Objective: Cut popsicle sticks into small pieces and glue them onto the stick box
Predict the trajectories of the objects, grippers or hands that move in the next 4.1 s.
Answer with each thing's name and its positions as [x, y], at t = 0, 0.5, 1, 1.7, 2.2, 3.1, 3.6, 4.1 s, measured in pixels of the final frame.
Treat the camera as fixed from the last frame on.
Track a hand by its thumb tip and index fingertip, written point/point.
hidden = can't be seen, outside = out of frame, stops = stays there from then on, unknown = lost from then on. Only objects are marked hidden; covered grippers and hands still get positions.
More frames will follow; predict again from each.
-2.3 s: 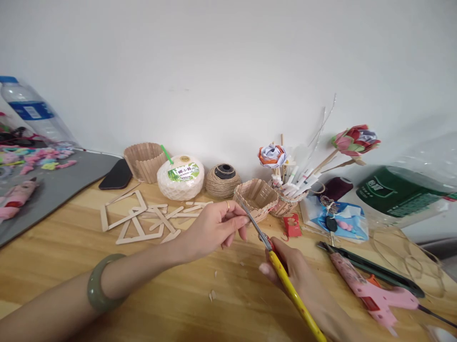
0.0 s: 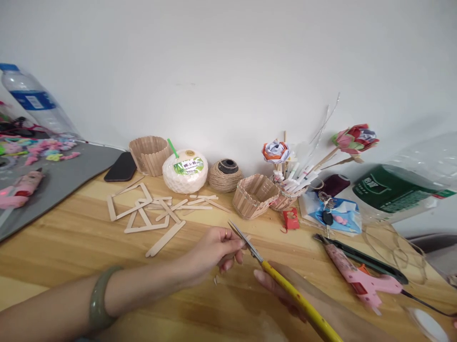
yellow and red scissors: [275, 276] [276, 277] [286, 271] [296, 266] [295, 266] [290, 260] [288, 257] [287, 257]
trimmed popsicle stick: [246, 240] [242, 259] [205, 207] [201, 217] stops
left hand: [252, 242]/[240, 251] [248, 256]/[236, 265] [207, 210]/[215, 209] [250, 285]/[252, 281] [251, 286]/[250, 288] [229, 233]/[229, 237] [248, 225]/[264, 206] [247, 193]/[248, 195]
right hand: [254, 271]/[259, 288] [260, 270]/[281, 305] unknown

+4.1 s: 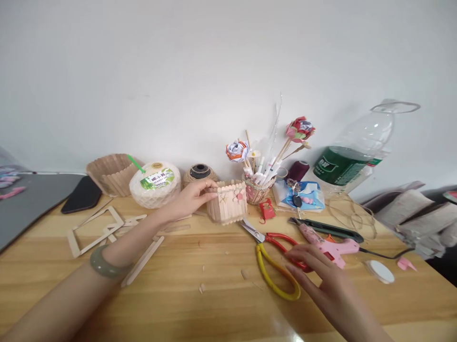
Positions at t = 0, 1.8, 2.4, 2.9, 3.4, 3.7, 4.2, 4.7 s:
pink hot glue gun: [328, 248] [328, 248] [328, 249] [334, 236] [343, 214] [325, 208] [311, 218] [311, 222]
popsicle stick box with flower decoration: [228, 202] [218, 216] [230, 234] [231, 221] [244, 216] stops
left hand: [218, 194]/[219, 196] [203, 196]/[206, 197] [211, 212]/[216, 210] [210, 204]/[213, 205] [225, 200]/[226, 201] [226, 195]/[228, 195] stops
right hand: [289, 260]/[283, 256] [274, 259]/[275, 253] [343, 247]/[322, 238] unknown

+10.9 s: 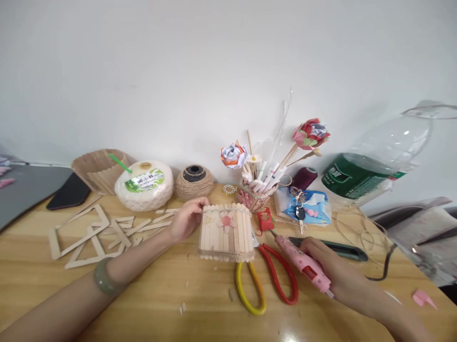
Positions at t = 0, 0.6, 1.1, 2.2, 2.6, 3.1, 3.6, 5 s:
popsicle stick box with flower decoration: [226, 233] [219, 229] [204, 233] [211, 230] [210, 230] [210, 229] [210, 230] [210, 236]
small popsicle stick piece: hidden hidden hidden [186, 275] [186, 275] [185, 274] [184, 272] [209, 254]
left hand: [204, 211]/[204, 213] [196, 210]/[197, 211] [183, 208]/[185, 205] [185, 277]/[187, 285] [179, 272]/[178, 277] [188, 278]/[181, 286] [176, 278]/[178, 278] [192, 270]/[193, 270]
right hand: [306, 272]/[302, 267] [247, 270]/[252, 234] [223, 259]/[231, 233] [227, 257]/[234, 234] [226, 258]/[234, 235] [224, 257]/[233, 235] [227, 259]/[234, 236] [232, 265]/[232, 239]

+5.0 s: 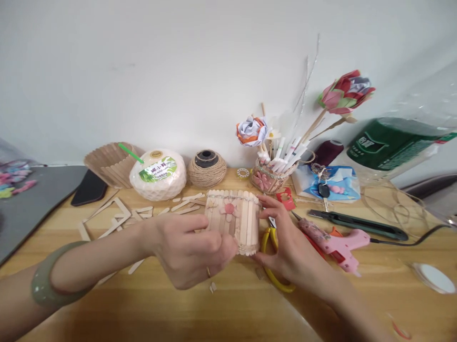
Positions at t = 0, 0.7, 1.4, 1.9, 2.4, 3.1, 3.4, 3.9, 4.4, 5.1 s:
popsicle stick box with flower decoration: [233, 220] [235, 222] [233, 222] [234, 223] [232, 222] [229, 217] [227, 217] [223, 220] stops
small popsicle stick piece: [236, 238] [239, 231] [239, 233] [239, 232] [230, 229] stops
small popsicle stick piece: [214, 286] [214, 286] [214, 286] [214, 286] [214, 286] [214, 286] [214, 286] [226, 263] [242, 233] [236, 227]
left hand: [223, 255]/[223, 255] [220, 237]/[230, 240] [222, 254]/[235, 238] [223, 248]/[237, 239] [209, 260]/[219, 263] [224, 253]/[219, 180] [224, 253]/[219, 183] [217, 258]/[215, 187] [217, 258]/[213, 188] unknown
right hand: [259, 247]/[258, 222] [256, 248]/[256, 222] [254, 248]/[256, 223] [253, 249]/[256, 224] [256, 248]/[257, 225] [258, 250]/[260, 232] [217, 295]/[205, 293] [214, 289]/[207, 300] [242, 231]/[242, 240] [235, 227]/[233, 229]

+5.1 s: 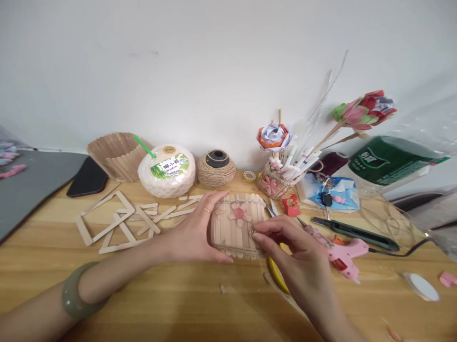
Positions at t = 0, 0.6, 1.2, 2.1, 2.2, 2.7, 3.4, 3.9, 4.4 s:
popsicle stick box with flower decoration: [239, 226] [239, 226] [239, 226] [240, 229] [240, 229] [240, 229] [243, 235] [253, 254] [265, 276]
small popsicle stick piece: [253, 232] [254, 235] [255, 237] [256, 239] [256, 239] [256, 240] [277, 235] [277, 240] [283, 249]
right hand: [255, 232]/[253, 235] [265, 240]/[255, 236] [267, 245]/[257, 242] [262, 238]/[257, 240] [262, 238]/[257, 240] [266, 240]/[257, 242] [284, 239]/[279, 232] [292, 239]/[280, 245] [311, 249]/[296, 252]

